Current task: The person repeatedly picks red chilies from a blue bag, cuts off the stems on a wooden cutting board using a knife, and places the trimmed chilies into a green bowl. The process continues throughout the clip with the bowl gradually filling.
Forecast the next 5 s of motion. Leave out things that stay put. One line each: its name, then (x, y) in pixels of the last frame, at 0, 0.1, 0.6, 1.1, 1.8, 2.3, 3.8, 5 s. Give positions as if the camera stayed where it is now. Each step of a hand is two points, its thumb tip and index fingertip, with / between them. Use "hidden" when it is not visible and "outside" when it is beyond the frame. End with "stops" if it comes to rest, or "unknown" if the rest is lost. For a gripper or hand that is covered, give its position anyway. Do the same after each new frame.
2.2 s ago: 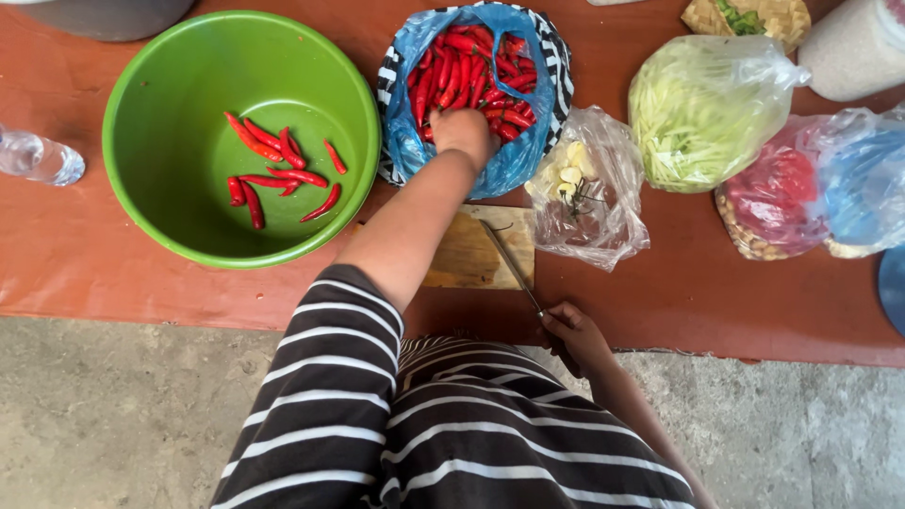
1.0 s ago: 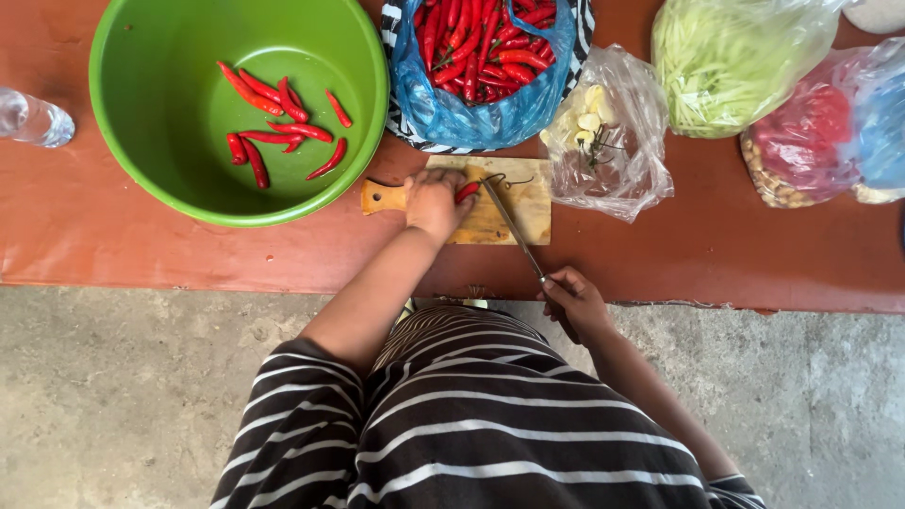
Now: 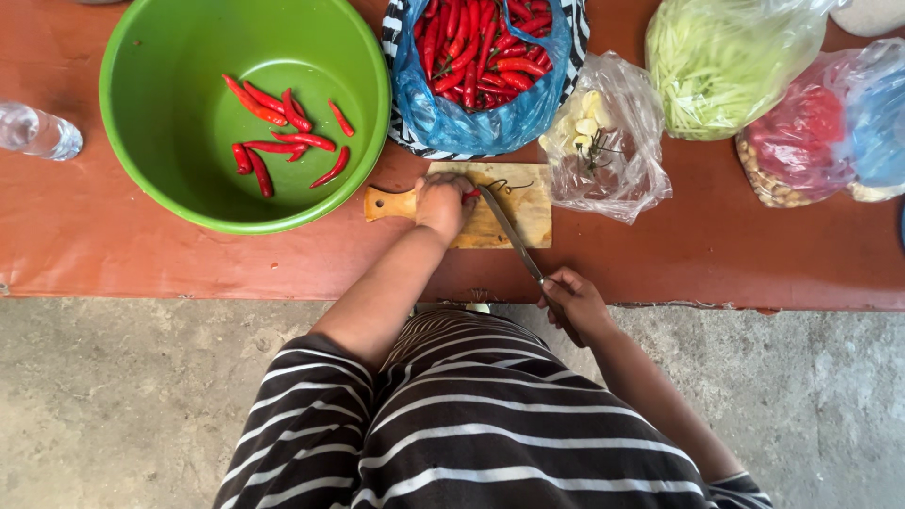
red chili: (468, 197) (468, 196) (471, 197) (295, 107) (261, 121) stops
red chili: hidden hidden hidden hidden hidden hidden (454, 195) (475, 191)
left hand: (472, 200)/(471, 192) (472, 200)/(470, 193) (474, 198)/(470, 192) (303, 117)/(284, 109) (451, 63)/(449, 51) (461, 47)/(450, 31) (450, 208)/(448, 193) (480, 195)/(479, 186)

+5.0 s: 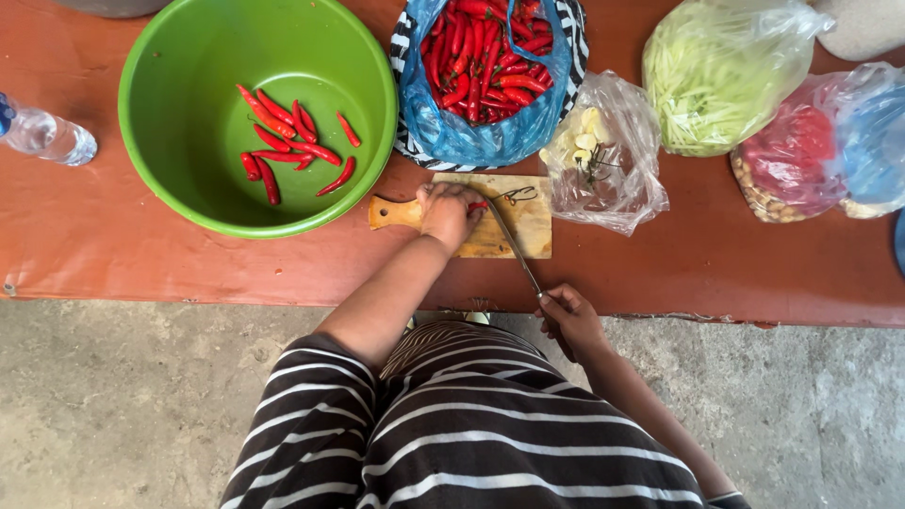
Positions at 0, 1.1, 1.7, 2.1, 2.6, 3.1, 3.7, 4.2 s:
red chili: (475, 206) (475, 201) (287, 122) (299, 140) (295, 139) stops
left hand: (480, 210)/(479, 201) (478, 207)/(476, 198) (295, 127)/(271, 110) (318, 139)/(301, 125) (334, 5)/outside (445, 34)/(443, 24) (448, 64)/(444, 69) (467, 34)/(457, 30)
right hand: (545, 299)/(544, 302) (543, 291)/(542, 296) (551, 294)/(551, 300) (551, 292)/(550, 296) (554, 287)/(553, 291) stops

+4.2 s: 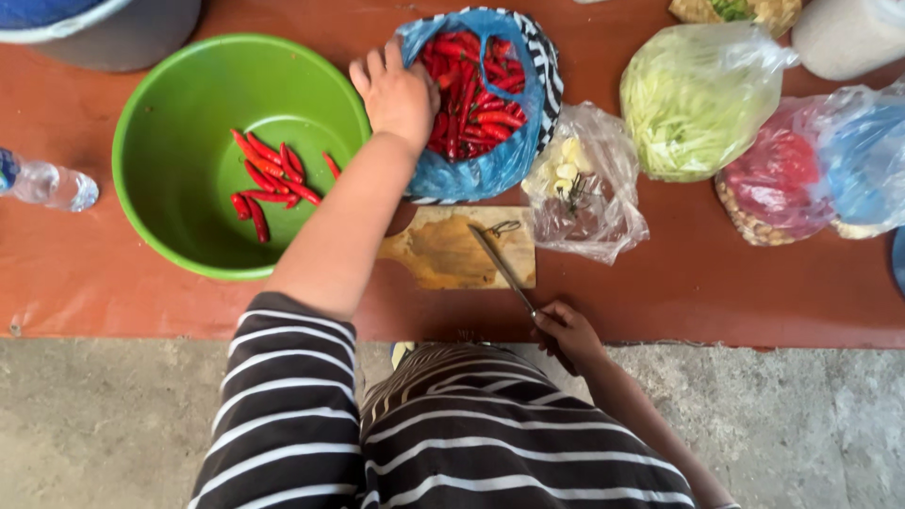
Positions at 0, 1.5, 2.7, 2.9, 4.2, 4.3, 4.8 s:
knife with brown handle: (520, 296) (523, 299) (517, 300) (517, 302) (515, 301) (513, 303) (539, 317)
red chili: hidden (457, 234) (471, 231) (471, 232) (476, 232) (456, 218) (330, 186)
left hand: (428, 82)/(418, 79) (454, 242)/(453, 229) (465, 236)/(464, 229) (463, 238)/(465, 230) (466, 241)/(466, 226) (436, 231)/(432, 222) (448, 218)/(448, 214)
right hand: (539, 316)/(538, 320) (538, 319)/(537, 323) (530, 322)/(529, 326) (530, 321)/(529, 326) (528, 318)/(525, 324) (530, 316)/(526, 322) (560, 333)/(556, 337)

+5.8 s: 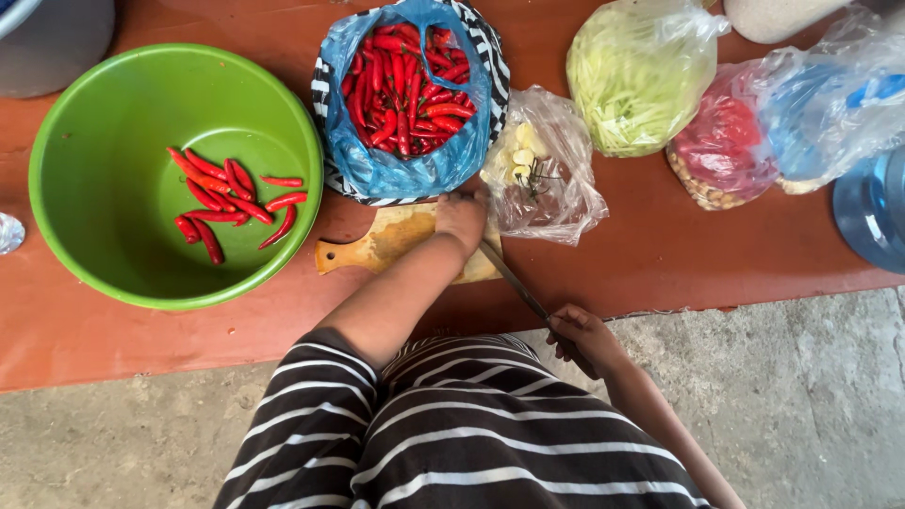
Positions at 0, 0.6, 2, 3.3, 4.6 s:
knife with brown handle: (537, 307) (533, 303) (527, 126) outside outside
blue plastic bag of chilies: (410, 99) (410, 99) (409, 102) (419, 125) (414, 127)
bunch of cut chili stems: (478, 199) (547, 166) (530, 185) stops
left hand: (474, 207)/(476, 201) (546, 177)/(543, 170) (399, 181)/(403, 170) (376, 191)/(361, 187) (375, 187)/(364, 187)
right hand: (555, 321)/(552, 326) (553, 319)/(552, 325) (524, 169)/(532, 177) (431, 34)/(441, 19) (444, 59)/(467, 41)

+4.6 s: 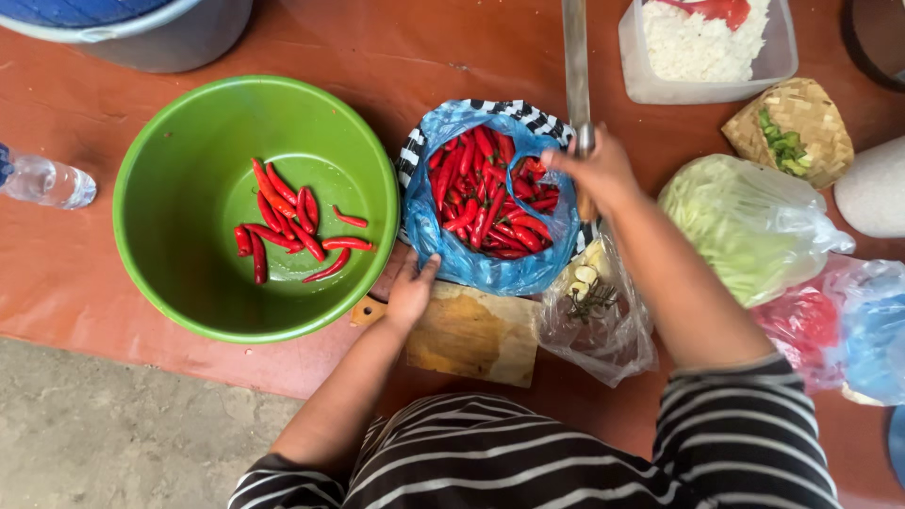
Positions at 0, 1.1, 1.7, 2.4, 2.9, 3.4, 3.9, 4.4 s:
knife with brown handle: (580, 110) (578, 158) (636, 166) (598, 297) (548, 383) (512, 401) stops
left hand: (435, 256)/(423, 245) (503, 292)/(506, 260) (508, 271)/(509, 257) (498, 185)/(505, 173) (470, 330)/(471, 311) (464, 325)/(463, 307) stops
right hand: (545, 162)/(573, 150) (550, 222)/(568, 210) (587, 210)/(608, 202) (594, 331)/(589, 324) (561, 405)/(555, 406) (526, 422)/(524, 426) (519, 419)/(518, 425) (516, 418)/(517, 424)

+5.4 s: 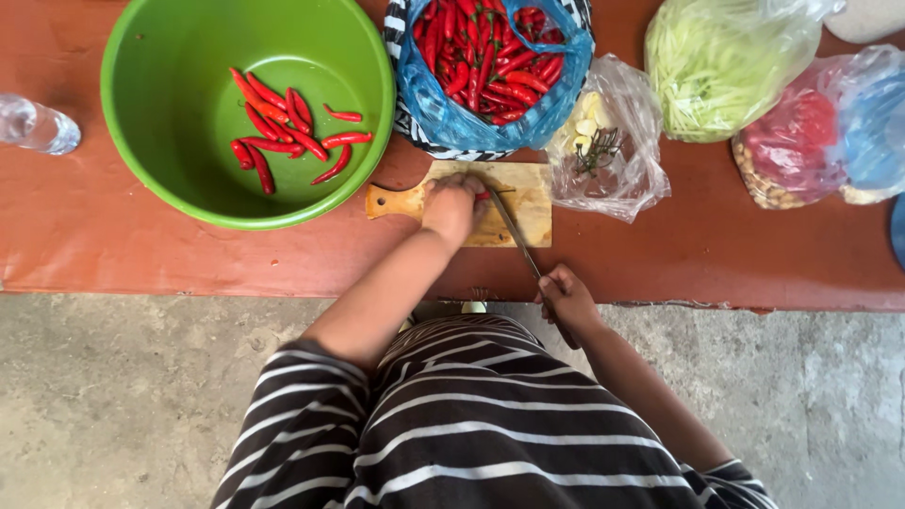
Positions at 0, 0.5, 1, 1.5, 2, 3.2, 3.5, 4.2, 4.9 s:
red chili: (481, 197) (287, 91) (324, 77) stops
red chili: hidden hidden hidden hidden (472, 191) (484, 193) (485, 192) (487, 189) (424, 150)
left hand: (484, 201)/(480, 190) (303, 94)/(277, 70) (505, 73)/(503, 58) (508, 69)/(509, 52) (468, 195)/(476, 183) (484, 201)/(482, 188) (483, 197)/(483, 190) (483, 196)/(483, 189) (425, 166)/(424, 156)

